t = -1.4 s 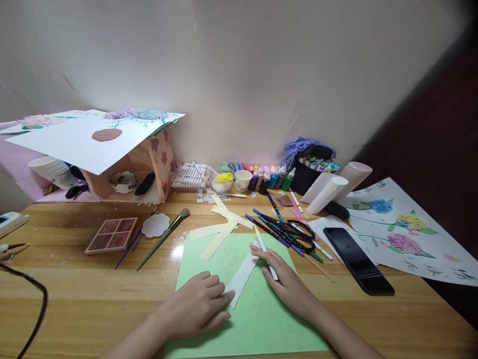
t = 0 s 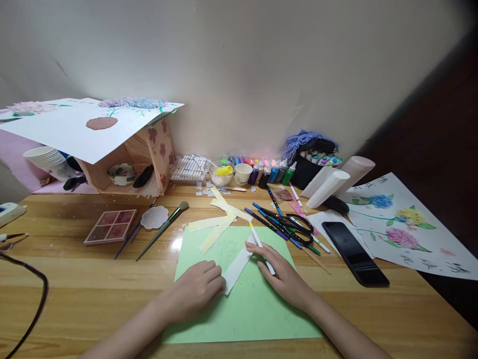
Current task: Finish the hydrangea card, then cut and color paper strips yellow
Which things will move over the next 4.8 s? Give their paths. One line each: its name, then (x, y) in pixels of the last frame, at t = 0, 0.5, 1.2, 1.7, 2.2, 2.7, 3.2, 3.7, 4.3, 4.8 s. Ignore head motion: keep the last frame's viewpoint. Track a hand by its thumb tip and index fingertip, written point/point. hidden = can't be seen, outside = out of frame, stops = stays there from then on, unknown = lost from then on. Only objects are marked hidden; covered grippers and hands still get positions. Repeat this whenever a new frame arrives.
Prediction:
white paper strip: (238, 268) (236, 263) (237, 261) (239, 260) (240, 259) (240, 259) (239, 261) (240, 264) (239, 263) (235, 256)
white marker with yellow tip: (262, 249) (273, 256) (272, 258) (271, 253) (273, 261) (279, 261) (273, 270) (260, 289) (279, 261) (262, 277)
left hand: (222, 286)/(223, 290) (223, 288)/(229, 272) (225, 283)/(234, 266) (226, 283)/(234, 266) (225, 283)/(234, 266) (226, 282)/(235, 266) (225, 282)/(232, 268) (223, 282)/(217, 285) (223, 281)/(215, 284) (223, 288)/(222, 282)
right hand: (260, 263)/(247, 249) (276, 260)/(261, 254) (278, 270)/(268, 272) (275, 264)/(267, 266) (283, 268)/(275, 272) (288, 269)/(284, 275) (281, 284)/(278, 291) (272, 295)/(268, 304) (284, 267)/(283, 275) (268, 281)/(267, 292)

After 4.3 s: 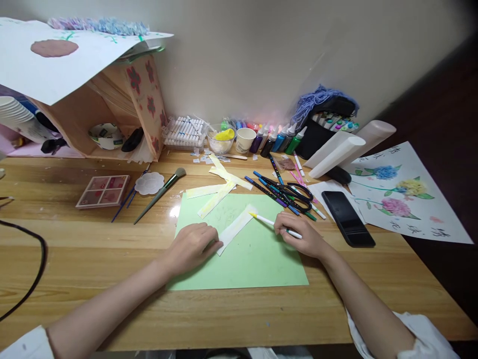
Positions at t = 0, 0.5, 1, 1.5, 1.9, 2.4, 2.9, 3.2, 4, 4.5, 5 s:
white paper strip: (236, 227) (232, 221) (233, 221) (233, 222) (232, 222) (231, 222) (232, 222) (233, 221) (231, 224) (226, 230) (226, 230)
white marker with yellow tip: (276, 225) (258, 239) (255, 246) (250, 245) (256, 245) (265, 236) (272, 221) (263, 225) (251, 249) (238, 235) (190, 224)
left hand: (220, 242)/(213, 245) (221, 249)/(219, 243) (220, 255)/(224, 245) (220, 259)/(222, 249) (219, 257)/(223, 249) (217, 255)/(223, 249) (217, 253)/(222, 251) (213, 227)/(222, 215) (220, 235)/(223, 209) (206, 223)/(218, 208) (175, 202)/(193, 200)
right hand: (280, 230)/(279, 237) (264, 242)/(262, 251) (263, 251)/(259, 258) (255, 252)/(252, 262) (261, 250)/(260, 260) (270, 239)/(269, 248) (277, 221)/(276, 230) (270, 227)/(264, 228) (254, 253)/(249, 261) (241, 238)/(235, 246) (208, 237)/(200, 246)

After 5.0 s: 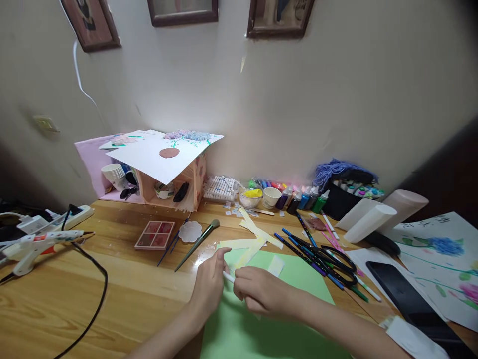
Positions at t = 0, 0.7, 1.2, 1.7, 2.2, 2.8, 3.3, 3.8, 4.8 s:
white paper strip: (275, 267) (275, 267) (275, 267) (275, 267) (275, 267) (280, 269) (273, 286) (292, 285) (294, 255)
white marker with yellow tip: (232, 278) (221, 186) hidden hidden hidden hidden hidden hidden hidden
black scissors: (332, 260) (332, 260) (332, 260) (332, 260) (332, 260) (325, 254) (337, 266) (339, 274) (313, 297)
left hand: (221, 252)/(232, 252) (223, 246)/(227, 238) (330, 261)/(325, 255) outside/(364, 345) outside (275, 272)/(271, 272) (282, 272)/(277, 273) (309, 282)/(299, 288) (291, 252)/(279, 261)
right hand: (248, 296)/(242, 306) (218, 190)/(220, 188) (231, 187)/(231, 186) (289, 148)/(284, 146) (304, 151)/(296, 153) (338, 264)/(331, 256) (318, 261)/(319, 267) (311, 270)/(323, 276) (342, 306)/(304, 318)

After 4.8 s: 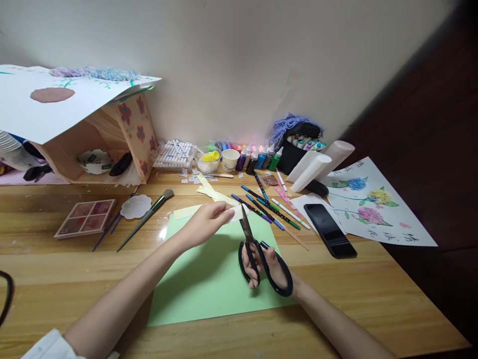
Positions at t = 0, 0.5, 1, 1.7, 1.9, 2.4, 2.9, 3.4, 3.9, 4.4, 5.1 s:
white paper strip: (235, 213) (237, 213) (237, 211) (237, 215) (236, 213) (248, 236) (238, 212) (238, 218) (235, 217) (239, 226) (241, 217)
black scissors: (252, 245) (254, 247) (258, 249) (257, 249) (257, 247) (267, 233) (257, 243) (251, 253) (251, 253) (257, 236) (266, 230)
left hand: (235, 210)/(224, 221) (234, 210)/(224, 221) (235, 209)/(223, 219) (238, 213)/(230, 223) (235, 209)/(224, 221) (248, 229)/(236, 242) (235, 209)/(223, 221) (238, 213)/(227, 226) (237, 211)/(227, 225) (243, 220)/(233, 236) (237, 210)/(227, 221)
right hand: (273, 248)/(246, 263) (270, 250)/(246, 265) (258, 254)/(247, 260) (262, 254)/(248, 261) (258, 251)/(249, 259) (250, 236)/(249, 240) (265, 238)/(243, 258) (261, 251)/(242, 268) (253, 258)/(247, 267) (265, 222)/(244, 250) (270, 227)/(247, 245)

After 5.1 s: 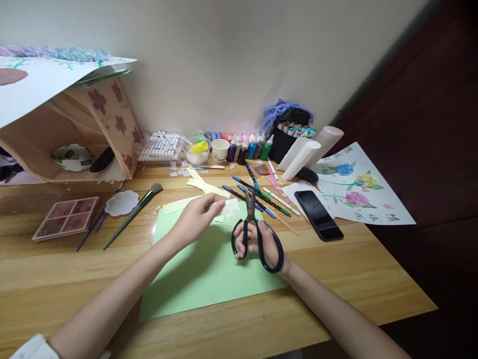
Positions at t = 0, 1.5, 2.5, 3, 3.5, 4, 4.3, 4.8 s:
white paper strip: (228, 207) (220, 205) (222, 201) (224, 205) (223, 203) (224, 208) (225, 207) (217, 197)
black scissors: (251, 219) (239, 234) (237, 238) (239, 236) (240, 236) (241, 231) (242, 232) (232, 242)
right hand: (258, 216)/(237, 235) (251, 221)/(229, 253) (252, 239)/(229, 259) (250, 242)/(234, 256) (241, 241)/(234, 249) (255, 238)/(235, 252) (246, 235)/(237, 249) (250, 245)/(226, 264)

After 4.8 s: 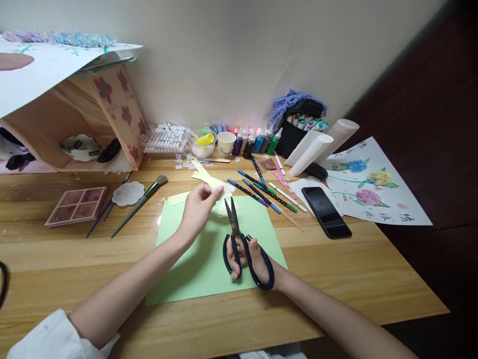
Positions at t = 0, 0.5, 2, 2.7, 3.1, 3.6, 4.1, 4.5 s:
white paper strip: (223, 189) (230, 198) (224, 206) hidden hidden hidden hidden hidden
black scissors: (237, 235) (237, 233) (242, 230) (245, 221) (241, 229) stops
pale yellow paper strip: (180, 198) (180, 198) (180, 198) (187, 176) (209, 185) (228, 197) stops
left hand: (224, 187)/(217, 199) (234, 194)/(224, 206) (227, 200)/(221, 208) (185, 181)/(185, 181) (206, 187)/(205, 194) (225, 195)/(220, 204) stops
right hand: (255, 238)/(230, 256) (251, 237)/(231, 253) (251, 216)/(233, 246) (262, 210)/(240, 240) (256, 224)/(231, 249) (260, 227)/(235, 246) (244, 232)/(238, 245) (255, 226)/(237, 245)

